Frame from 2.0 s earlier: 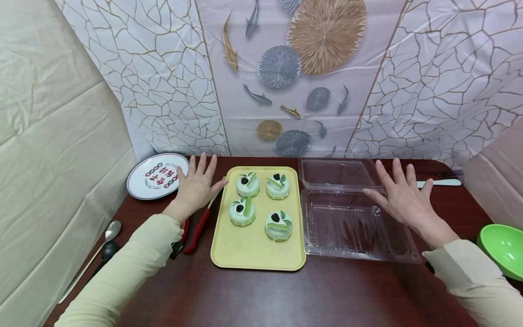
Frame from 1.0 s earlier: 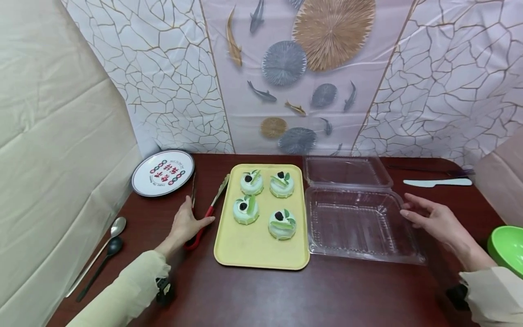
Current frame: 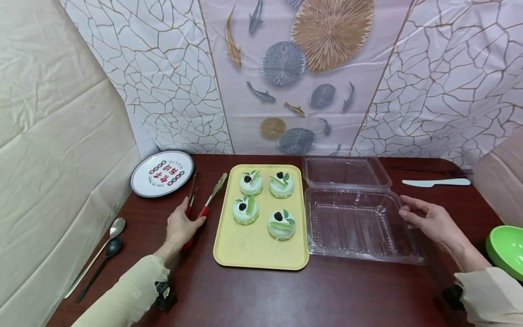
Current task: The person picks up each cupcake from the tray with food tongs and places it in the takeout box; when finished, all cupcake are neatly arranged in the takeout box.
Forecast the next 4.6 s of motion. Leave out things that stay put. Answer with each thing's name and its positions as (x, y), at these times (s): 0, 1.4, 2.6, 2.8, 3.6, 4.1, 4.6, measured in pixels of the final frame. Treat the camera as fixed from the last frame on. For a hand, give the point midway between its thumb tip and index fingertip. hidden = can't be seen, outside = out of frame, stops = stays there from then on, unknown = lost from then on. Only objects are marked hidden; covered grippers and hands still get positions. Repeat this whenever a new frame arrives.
red-handled metal tongs: (205, 209) (203, 219) (214, 225) (214, 225) (228, 207) (302, 204) (339, 221)
green and white cupcake: (245, 211) (245, 211) (245, 211) (247, 212) (263, 188) (341, 194) (379, 221)
left hand: (201, 206) (198, 217) (211, 217) (212, 217) (225, 201) (293, 196) (331, 208)

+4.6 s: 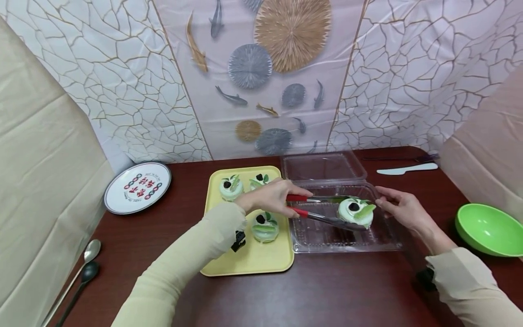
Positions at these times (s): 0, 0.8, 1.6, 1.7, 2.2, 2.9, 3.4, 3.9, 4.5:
red-handled metal tongs: (317, 217) (326, 226) (326, 227) (325, 227) (316, 223) (265, 215) (228, 231) (221, 238) (224, 246)
green and white cupcake: (356, 213) (365, 230) stops
left hand: (309, 205) (324, 214) (324, 215) (324, 215) (312, 208) (259, 203) (223, 222) (217, 229) (221, 237)

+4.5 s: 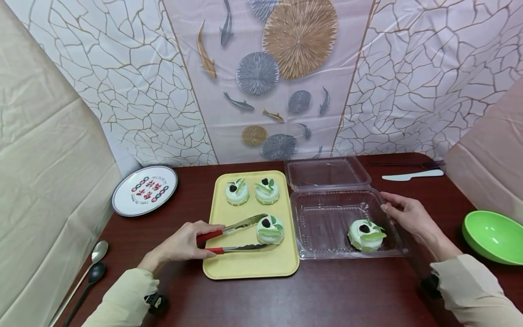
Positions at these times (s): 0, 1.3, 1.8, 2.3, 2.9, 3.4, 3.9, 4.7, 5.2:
red-handled metal tongs: (230, 249) (251, 219) (300, 214) (307, 213) (312, 214) stops
green and white cupcake: (270, 231) (292, 198) (340, 202) (343, 207) (348, 210) stops
left hand: (227, 239) (247, 212) (294, 206) (301, 205) (308, 206) stops

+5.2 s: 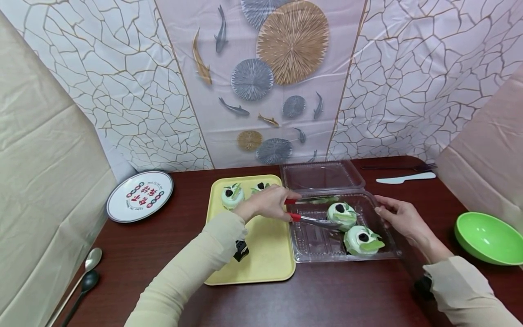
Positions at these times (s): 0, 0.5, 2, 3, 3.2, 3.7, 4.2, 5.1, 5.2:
red-handled metal tongs: (306, 219) (304, 217) (270, 197) (197, 218) (200, 218) (205, 217) (203, 213) (283, 228) (285, 228)
green and white cupcake: (233, 196) (233, 196) (233, 196) (233, 196) (233, 196) (233, 196) (237, 190) (324, 228) (327, 228)
left hand: (301, 207) (299, 204) (264, 194) (195, 215) (197, 215) (202, 214) (203, 210) (281, 218) (283, 217)

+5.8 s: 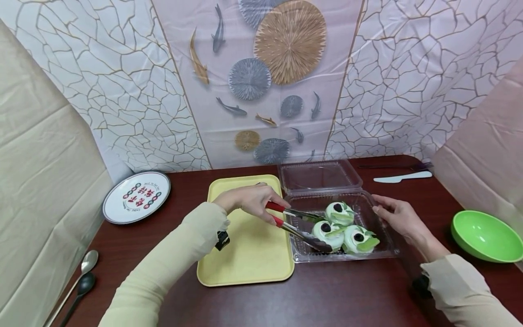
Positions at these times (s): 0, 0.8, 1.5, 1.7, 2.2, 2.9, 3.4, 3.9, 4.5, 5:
red-handled metal tongs: (289, 227) (292, 227) (294, 228) (293, 228) (290, 228) (257, 202) (225, 209) (230, 211) (231, 210) (231, 206)
left hand: (287, 216) (291, 215) (292, 216) (291, 216) (288, 215) (253, 195) (223, 202) (228, 206) (229, 206) (228, 202)

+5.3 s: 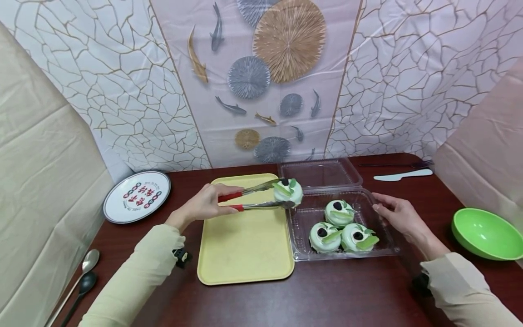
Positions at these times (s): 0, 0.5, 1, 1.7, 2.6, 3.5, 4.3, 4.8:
red-handled metal tongs: (249, 206) (271, 210) (272, 210) (276, 208) stops
green and white cupcake: (288, 192) (309, 203) (310, 207) (310, 208) (309, 210) (307, 210) (304, 213) (302, 213)
left hand: (246, 199) (267, 202) (270, 201) (274, 198) (275, 196) stops

